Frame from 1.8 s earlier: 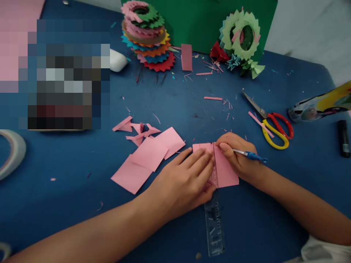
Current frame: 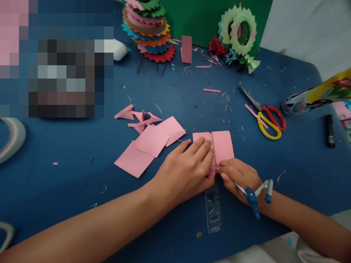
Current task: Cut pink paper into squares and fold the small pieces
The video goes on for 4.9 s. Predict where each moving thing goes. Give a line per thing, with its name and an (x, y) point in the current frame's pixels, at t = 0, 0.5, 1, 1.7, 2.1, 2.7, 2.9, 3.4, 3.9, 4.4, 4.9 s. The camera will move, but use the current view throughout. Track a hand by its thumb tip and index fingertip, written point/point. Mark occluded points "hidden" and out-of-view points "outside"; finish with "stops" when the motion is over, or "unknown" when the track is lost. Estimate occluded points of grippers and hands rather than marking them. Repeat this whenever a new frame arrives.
clear plastic ruler: (211, 187) (212, 187) (213, 190) (227, 181) (245, 158) (242, 155) (242, 155) (242, 155) (242, 154) (242, 155) (233, 156)
blue and silver drawing compass with pen: (252, 195) (256, 207) (265, 220) (271, 224) (280, 182) (281, 177) (281, 177) (283, 176) (284, 177) (284, 177) (268, 145)
left hand: (214, 167)/(214, 149) (215, 167)/(215, 149) (204, 165)/(214, 153) (196, 160)/(217, 144) (196, 164)/(221, 155) (215, 180)/(225, 170) (214, 181)/(225, 170) (214, 181)/(226, 169) (215, 180)/(226, 170) (215, 180)/(225, 171) (214, 181)/(226, 165)
right hand: (223, 172)/(216, 175) (225, 186)/(218, 185) (227, 215)/(218, 188) (232, 224)/(240, 212) (259, 165)/(266, 171) (263, 161)/(268, 166) (263, 161)/(268, 166) (264, 160)/(271, 165) (264, 161)/(273, 165) (264, 161)/(273, 164) (238, 147)/(228, 149)

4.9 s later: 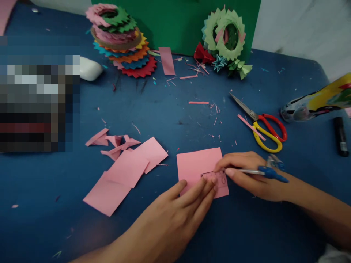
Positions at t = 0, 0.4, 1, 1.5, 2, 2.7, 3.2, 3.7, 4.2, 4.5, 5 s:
pink paper sheet: (202, 174) (202, 174) (202, 174) (202, 175) (204, 178) (204, 171) (206, 180) outside (212, 246) (209, 216) (203, 196)
clear plastic ruler: (225, 179) (220, 180) (224, 178) (239, 177) (237, 173) (249, 210) (247, 216) stops
blue and silver drawing compass with pen: (263, 170) (244, 167) (255, 170) (268, 147) (238, 132) stops
left hand: (201, 214)/(217, 191) (202, 220)/(217, 191) (206, 225)/(218, 190) (204, 226)/(220, 190) (201, 217)/(223, 196) (202, 184)/(198, 156) (214, 201)/(203, 170) unknown
right hand: (228, 172)/(217, 174) (219, 180)/(217, 181) (227, 175)/(231, 180) (244, 157)/(242, 162) (227, 172)/(229, 155) (242, 240)/(238, 227) (239, 213)/(226, 157) outside/(210, 235) (248, 262)/(228, 221) (236, 224)/(222, 203) (222, 199)/(210, 186)

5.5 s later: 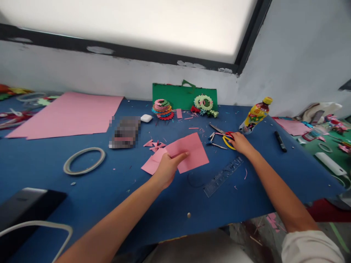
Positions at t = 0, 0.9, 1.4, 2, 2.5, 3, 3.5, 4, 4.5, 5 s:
pink paper sheet: (188, 153) (192, 158) (202, 150) (205, 154) (204, 156) (204, 154) (183, 138) (172, 129) (176, 133) (176, 133)
scissors with red and yellow handles: (226, 136) (227, 142) (237, 140) (237, 140) (237, 141) (239, 143) (226, 147) (211, 166) (209, 170) (209, 170)
left hand: (190, 152)/(190, 148) (193, 157)/(193, 151) (193, 157)/(187, 149) (191, 156)/(196, 154) (192, 156)/(195, 158) (194, 165)/(196, 160) (183, 156)/(183, 146) (178, 152)/(175, 143) (180, 154)/(181, 147) (178, 156)/(180, 146)
right hand: (230, 140)/(229, 134) (212, 154)/(220, 152) (215, 148)/(226, 149) (215, 151)/(226, 151) (215, 153)/(225, 152) (215, 151)/(227, 152) (224, 161)/(221, 157) (203, 185)/(209, 175) (201, 181)/(207, 177) (202, 167)/(205, 177)

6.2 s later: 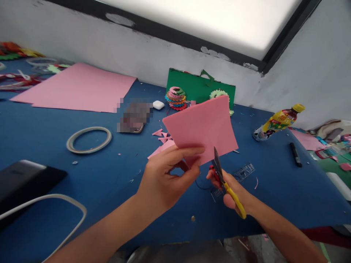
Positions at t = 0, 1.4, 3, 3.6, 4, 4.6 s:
pink paper sheet: (202, 132) (205, 139) (206, 138) (206, 138) (205, 138) (203, 138)
right hand: (213, 191)/(207, 179) (211, 188)/(211, 181) (214, 172)/(212, 189) (211, 189)/(214, 189) (216, 190)/(215, 189) (215, 188)/(214, 188)

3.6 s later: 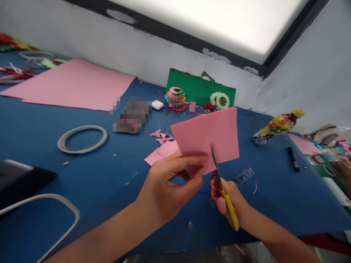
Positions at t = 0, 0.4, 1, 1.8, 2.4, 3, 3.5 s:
pink paper sheet: (207, 142) (206, 141) (203, 142) (191, 147) (186, 159) (197, 149) (210, 162)
scissors with red and yellow handles: (220, 186) (220, 184) (218, 183) (215, 182) (219, 182) (238, 167) (254, 173)
left hand: (199, 169)/(207, 161) (199, 169)/(207, 160) (198, 167)/(206, 161) (183, 151)/(180, 150) (177, 158)/(167, 169) (193, 150)/(187, 158) (205, 164)/(195, 147)
right hand: (210, 194)/(212, 194) (215, 195)/(214, 194) (214, 192)/(213, 193) (216, 191)/(216, 192) (219, 190)/(221, 190) (222, 175)/(226, 174) (226, 176)/(237, 179)

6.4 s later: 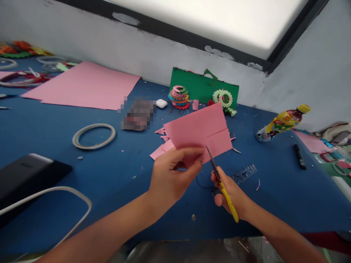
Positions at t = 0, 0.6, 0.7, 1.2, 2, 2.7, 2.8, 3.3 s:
pink paper sheet: (198, 137) (198, 135) (198, 135) (197, 135) (194, 132) (195, 133) (193, 132) (190, 130)
right hand: (208, 188)/(211, 181) (209, 184)/(215, 183) (208, 187)/(215, 184) (211, 185)/(213, 184) stops

